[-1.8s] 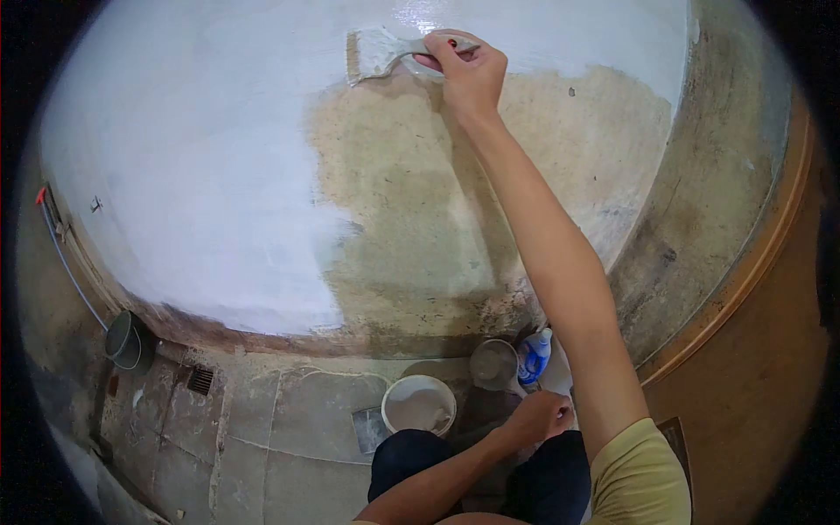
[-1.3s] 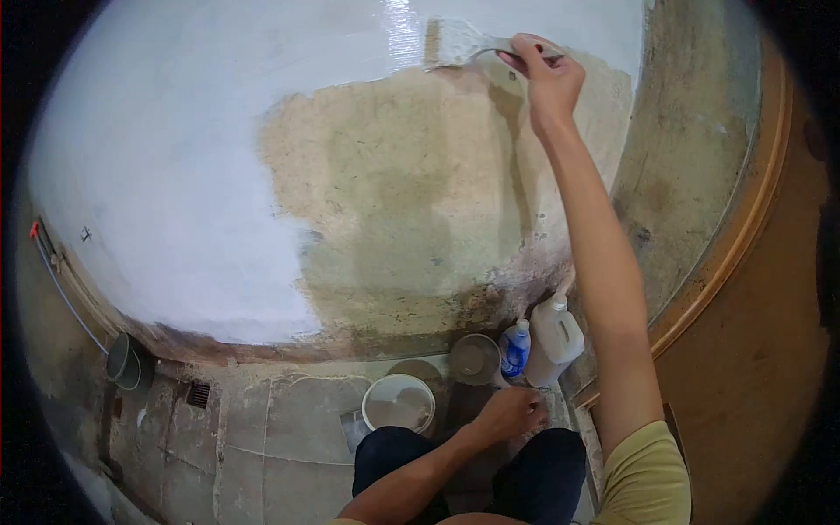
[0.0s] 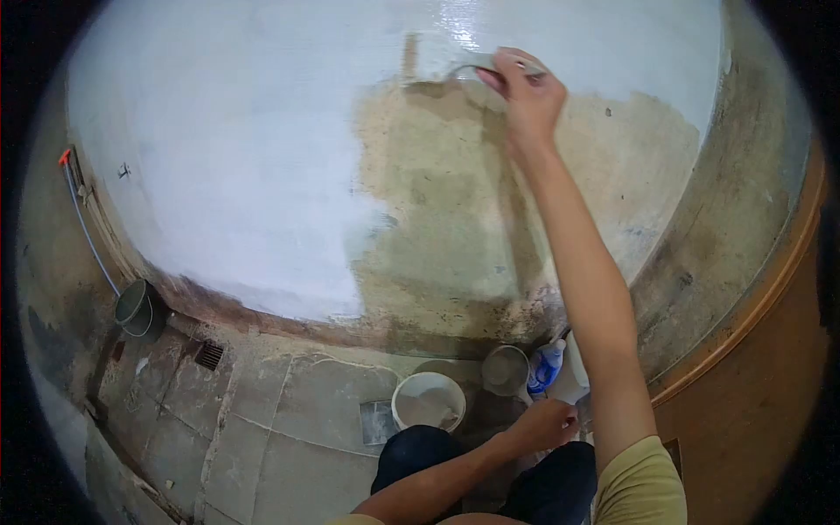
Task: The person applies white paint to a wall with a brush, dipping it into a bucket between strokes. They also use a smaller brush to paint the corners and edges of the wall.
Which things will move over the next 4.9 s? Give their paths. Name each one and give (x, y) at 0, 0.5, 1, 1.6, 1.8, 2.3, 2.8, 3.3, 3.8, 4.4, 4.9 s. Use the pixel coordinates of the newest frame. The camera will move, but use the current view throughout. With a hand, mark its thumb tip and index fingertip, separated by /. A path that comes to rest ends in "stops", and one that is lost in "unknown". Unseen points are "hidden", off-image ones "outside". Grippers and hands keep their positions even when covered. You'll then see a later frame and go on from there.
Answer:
white paint brush: (453, 59) (365, 35) (481, 39) (664, 104) (703, 137) (556, 192) (437, 384) (425, 398) (425, 391) (451, 376) (455, 358)
left hand: (574, 423)/(567, 419) (556, 419)/(556, 413) (562, 423)/(555, 419) (567, 424)/(557, 421) (569, 425)/(558, 421) (560, 449)/(554, 447) (519, 464)/(519, 463) (515, 466)/(517, 462) (519, 462)/(516, 462) (536, 462)/(534, 463) (539, 459)/(536, 459)
right hand: (500, 53)/(499, 49) (401, 19)/(401, 20) (527, 37)/(527, 36) (696, 121)/(693, 119) (729, 152)/(726, 152) (597, 193)/(591, 184) (444, 373)/(439, 366) (427, 401)/(425, 398) (427, 385)/(423, 379) (472, 350)/(466, 354) (487, 338)/(478, 340)

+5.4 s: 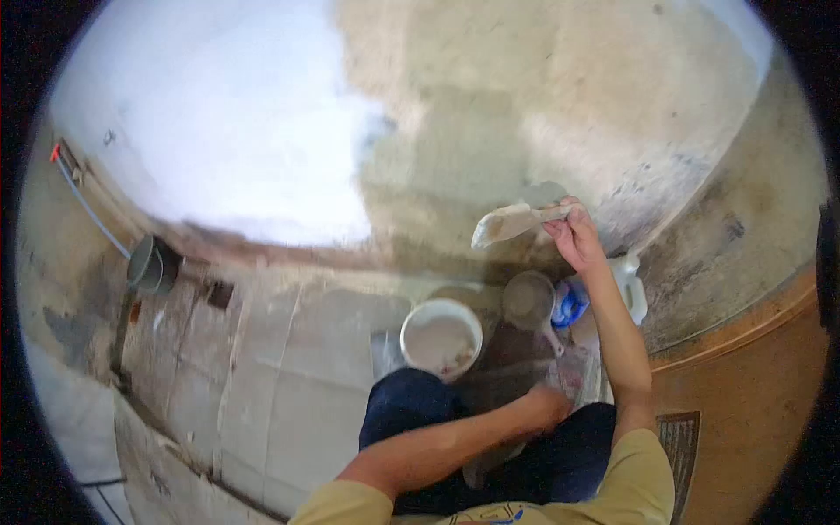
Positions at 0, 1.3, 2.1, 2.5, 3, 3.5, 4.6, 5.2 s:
white paint brush: (521, 219) (787, 104) (779, 103) (763, 83) (774, 85) (782, 103) (761, 66) (777, 98)

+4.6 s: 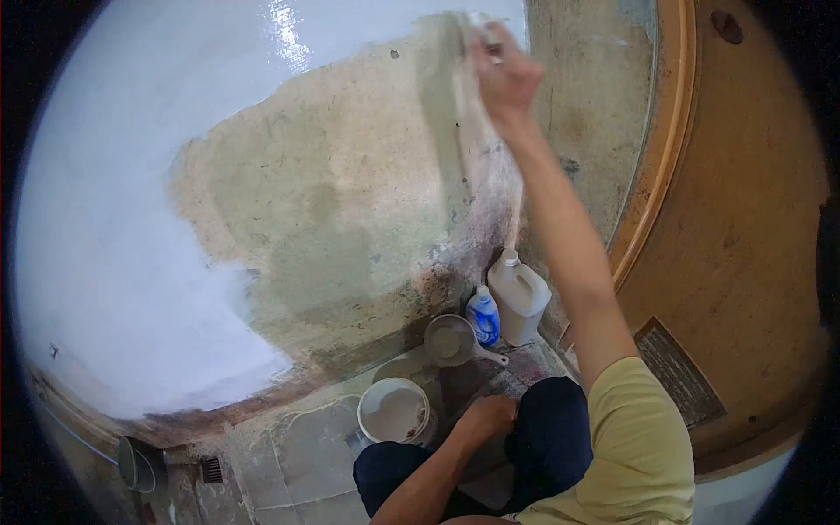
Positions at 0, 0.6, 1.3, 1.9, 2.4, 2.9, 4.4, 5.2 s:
white paint brush: (482, 33) (532, 36) (532, 42) (529, 39) (512, 28) (372, 101) (373, 392) (395, 406)
left hand: (505, 419)/(509, 413) (508, 415)/(510, 409) (509, 420)/(512, 412) (513, 421)/(515, 416) (511, 419)/(513, 409) (510, 395)/(506, 391) (350, 387)/(340, 384) (397, 405)/(394, 406)
right hand: (473, 33)/(484, 22) (541, 24)/(546, 24) (539, 35)/(542, 36) (528, 28)/(535, 29) (502, 21)/(511, 20) (368, 116)/(374, 94) (444, 482)/(440, 475) (446, 474)/(447, 471)

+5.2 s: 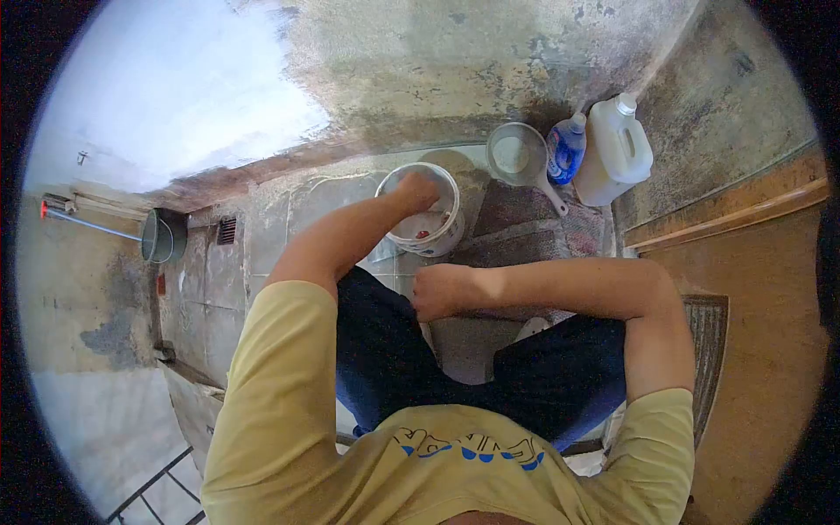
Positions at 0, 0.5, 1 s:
left hand: (425, 198)/(421, 199) (427, 198)/(422, 199) (394, 184)/(389, 177)

